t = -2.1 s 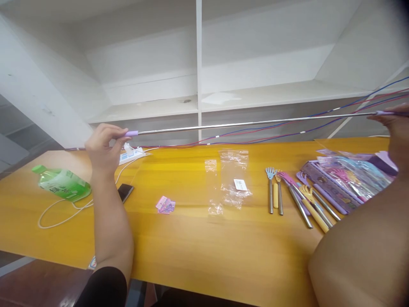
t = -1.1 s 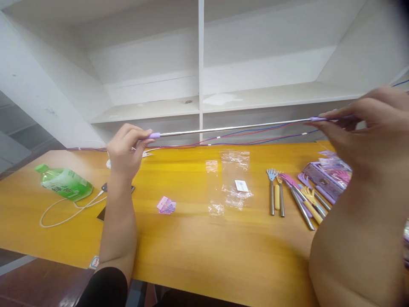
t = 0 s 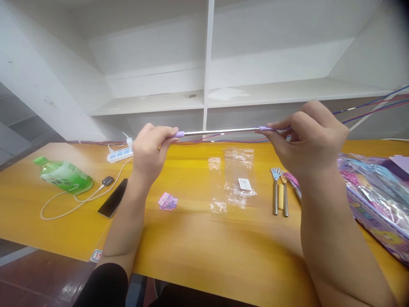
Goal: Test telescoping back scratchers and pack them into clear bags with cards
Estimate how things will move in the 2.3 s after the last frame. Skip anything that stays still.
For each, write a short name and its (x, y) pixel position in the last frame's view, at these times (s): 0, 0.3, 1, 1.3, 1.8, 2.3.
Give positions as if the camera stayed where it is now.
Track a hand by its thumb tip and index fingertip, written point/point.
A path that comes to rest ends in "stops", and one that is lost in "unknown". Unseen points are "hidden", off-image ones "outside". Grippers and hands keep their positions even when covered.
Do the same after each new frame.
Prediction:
purple telescoping back scratcher: (220, 131) (217, 141) (219, 142) (215, 140) (208, 140) (221, 121)
left hand: (178, 136)/(180, 134) (199, 146)/(200, 146) (199, 145)/(200, 145) (197, 143)/(198, 142) (188, 140)/(190, 137) (149, 127)/(149, 123)
right hand: (262, 127)/(272, 135) (242, 134)/(245, 147) (240, 137)/(245, 146) (236, 139)/(239, 142) (234, 139)/(233, 140) (303, 116)/(306, 117)

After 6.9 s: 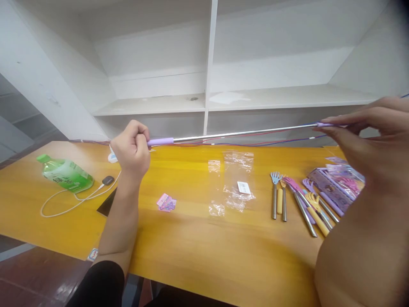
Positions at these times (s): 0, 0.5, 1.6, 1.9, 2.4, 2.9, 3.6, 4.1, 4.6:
purple telescoping back scratcher: (240, 132) (229, 133) (221, 142) (202, 157) (208, 153) (209, 155) (212, 153) (204, 157) (206, 138)
left hand: (136, 139)/(145, 141) (134, 137)/(142, 141) (160, 147)/(170, 149) (164, 152)/(176, 157) (168, 150)/(179, 155) (171, 148)/(179, 154) (196, 156)/(196, 160) (184, 155)/(181, 164) (158, 137)/(154, 148)

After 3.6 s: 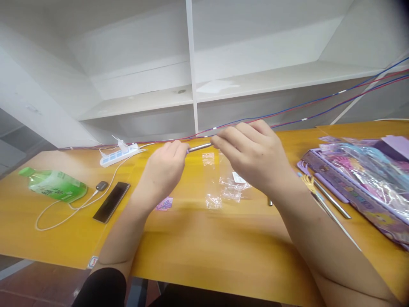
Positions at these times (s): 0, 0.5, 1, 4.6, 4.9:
purple telescoping back scratcher: (199, 148) (193, 153) (193, 133) (233, 119) (218, 125)
left hand: (184, 153)/(185, 157) (174, 153)/(171, 163) (145, 137)/(141, 149) (135, 142)/(134, 147) (143, 143)/(143, 149)
right hand: (225, 140)/(217, 146) (212, 146)/(214, 152) (246, 121)/(232, 127) (333, 101)/(317, 97) (292, 111)/(276, 109)

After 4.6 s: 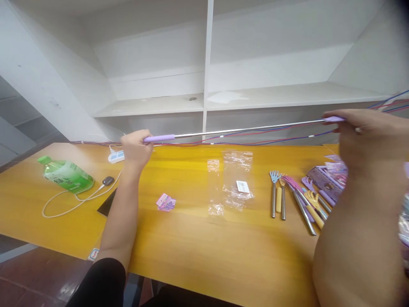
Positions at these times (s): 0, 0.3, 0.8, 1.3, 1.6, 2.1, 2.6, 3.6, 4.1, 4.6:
purple telescoping back scratcher: (243, 129) (228, 133) (220, 137) (220, 138) (218, 138) (220, 146) (228, 148) (239, 145) (252, 155) (251, 155)
narrow clear plastic bag: (215, 188) (215, 188) (215, 188) (215, 188) (215, 188) (215, 188) (215, 188) (211, 165) (215, 176) (218, 174)
left hand: (148, 141)/(147, 146) (155, 143)/(155, 148) (163, 146)/(162, 152) (165, 147)/(164, 154) (166, 148)/(165, 155) (183, 154)/(175, 161) (214, 165)/(207, 171) (202, 162)/(199, 164) (220, 198)/(222, 163) (221, 188)/(225, 161)
right hand: (342, 121)/(326, 115) (300, 127)/(285, 124) (280, 131)/(264, 128) (281, 131)/(262, 130) (273, 129)/(256, 129) (264, 139)/(242, 138) (232, 146)/(225, 136) (223, 154)/(222, 152) (221, 170)/(222, 168) (223, 169)/(223, 163)

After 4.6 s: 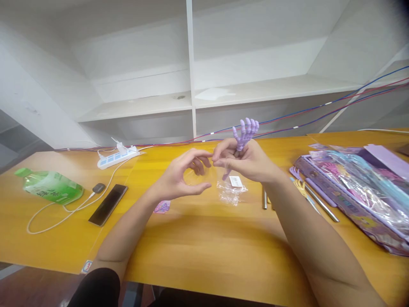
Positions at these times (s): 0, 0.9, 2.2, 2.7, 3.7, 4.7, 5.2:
purple telescoping back scratcher: (239, 152) (238, 163) (232, 165) (231, 167) (234, 156) (235, 160) (239, 158)
narrow clear plastic bag: (208, 173) (170, 168) (173, 175) (172, 175) (185, 168) (187, 167) (190, 170)
left hand: (212, 187)/(214, 159) (196, 167)/(203, 145) (203, 175)/(206, 158) (206, 176)/(209, 160) (206, 175)/(203, 151) (208, 177)/(205, 153) (202, 166)/(204, 154)
right hand: (212, 167)/(213, 162) (234, 170)/(233, 177) (231, 167)/(237, 167) (228, 170)/(236, 171) (232, 158)/(239, 161) (233, 164)/(240, 164) (227, 162)/(233, 162)

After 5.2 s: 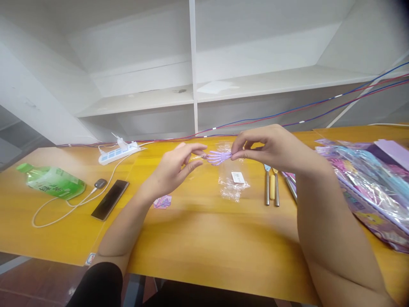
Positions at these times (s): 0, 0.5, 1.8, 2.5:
purple telescoping back scratcher: (242, 153) (242, 154) (251, 145) (234, 155)
narrow clear plastic bag: (190, 165) (193, 171) (206, 199) (210, 181)
left hand: (203, 162)/(205, 149) (204, 156)/(201, 155) (210, 157)/(203, 152) (210, 161)/(202, 158)
right hand: (229, 157)/(235, 157) (229, 160)/(233, 160) (230, 165)/(226, 155) (213, 166)/(215, 167)

